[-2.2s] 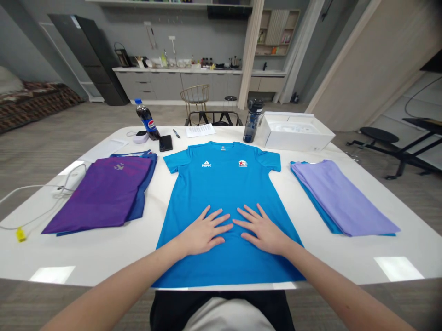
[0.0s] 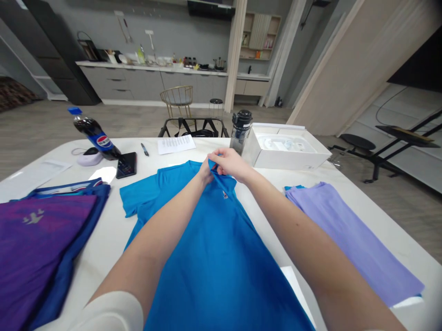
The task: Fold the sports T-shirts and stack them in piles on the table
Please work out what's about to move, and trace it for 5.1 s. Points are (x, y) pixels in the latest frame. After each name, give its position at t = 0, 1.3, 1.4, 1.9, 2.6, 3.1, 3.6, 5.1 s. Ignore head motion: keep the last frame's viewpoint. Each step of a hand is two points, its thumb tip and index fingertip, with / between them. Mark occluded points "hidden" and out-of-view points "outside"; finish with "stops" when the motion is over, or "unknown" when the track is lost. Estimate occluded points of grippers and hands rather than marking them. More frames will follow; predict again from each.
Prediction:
bright blue sports T-shirt with white logo: (211, 237) (188, 243) (188, 244) (192, 248) (191, 263) (182, 261) (168, 289) (173, 273)
left hand: (211, 155)/(218, 163) (194, 193)/(194, 182) (194, 193)/(194, 182) (194, 193)/(193, 182) (204, 228)/(209, 223) (219, 273)/(223, 265) (199, 289)/(209, 279) outside
right hand: (206, 156)/(211, 162) (202, 180)/(204, 172) (203, 184)/(205, 174) (215, 209)/(212, 201) (219, 245)/(221, 229) outside/(259, 327) outside outside

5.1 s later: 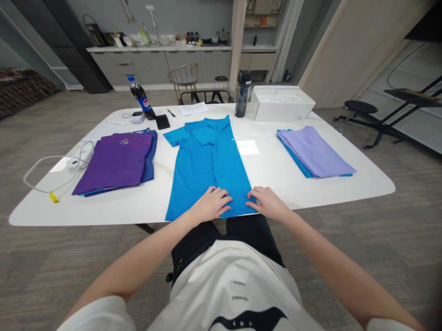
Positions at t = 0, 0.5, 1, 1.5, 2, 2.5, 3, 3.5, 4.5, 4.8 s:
bright blue sports T-shirt with white logo: (207, 164) (208, 160) (208, 160) (208, 168) (210, 167) (204, 161) (203, 153) (219, 154) (219, 159) (219, 162)
left hand: (231, 208)/(232, 201) (229, 185)/(230, 170) (226, 174)/(227, 164) (172, 129)/(169, 126) (172, 134)/(169, 135) (176, 133)/(173, 133) (185, 115)/(184, 122) (221, 113)/(221, 116) (211, 134)/(213, 133) (207, 152)/(204, 152)
right hand: (248, 203)/(250, 201) (237, 176)/(238, 173) (217, 143)/(217, 137) (217, 144)/(216, 138) (217, 143)/(218, 139) (194, 124)/(191, 119) (193, 120)/(192, 120) (214, 112)/(214, 113) (225, 125)/(226, 124) (218, 145)/(214, 144)

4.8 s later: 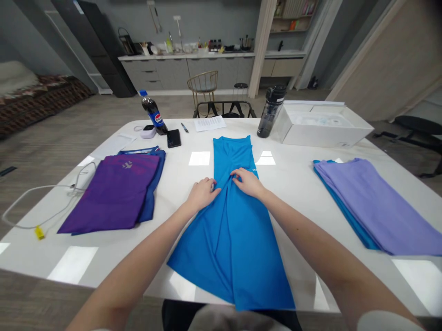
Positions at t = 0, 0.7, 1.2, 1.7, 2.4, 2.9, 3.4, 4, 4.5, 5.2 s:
bright blue sports T-shirt with white logo: (235, 202) (237, 214) (241, 209) (241, 205) (244, 200) (236, 172) (237, 158) (236, 165) stops
left hand: (220, 188)/(216, 186) (194, 265)/(196, 261) (262, 297)/(267, 288) (213, 280)/(235, 281) (225, 257)/(246, 258) (227, 158)/(224, 159) (224, 130)/(223, 128) (230, 145)/(231, 139) (234, 150)/(234, 149) (222, 192)/(225, 183)
right hand: (234, 179)/(230, 176) (219, 210)/(212, 207) (254, 239)/(246, 235) (284, 274)/(274, 280) (284, 251)/(277, 253) (249, 158)/(252, 165) (254, 134)/(254, 137) (241, 143)/(240, 138) (237, 150)/(237, 145) (249, 192)/(246, 183)

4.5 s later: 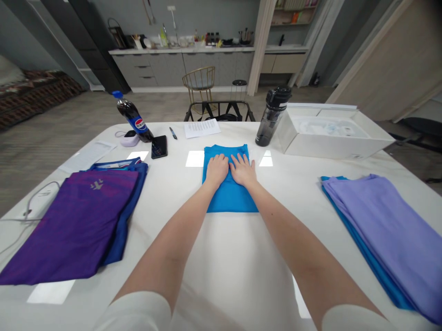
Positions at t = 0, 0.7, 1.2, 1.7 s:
bright blue sports T-shirt with white logo: (230, 182) (228, 181) (227, 215) (232, 257)
left hand: (228, 163)/(228, 161) (211, 219)/(216, 206) (193, 265)/(206, 262) (207, 225)/(205, 211)
right hand: (231, 163)/(232, 156) (244, 220)/(241, 206) (265, 265)/(262, 268) (255, 228)/(266, 217)

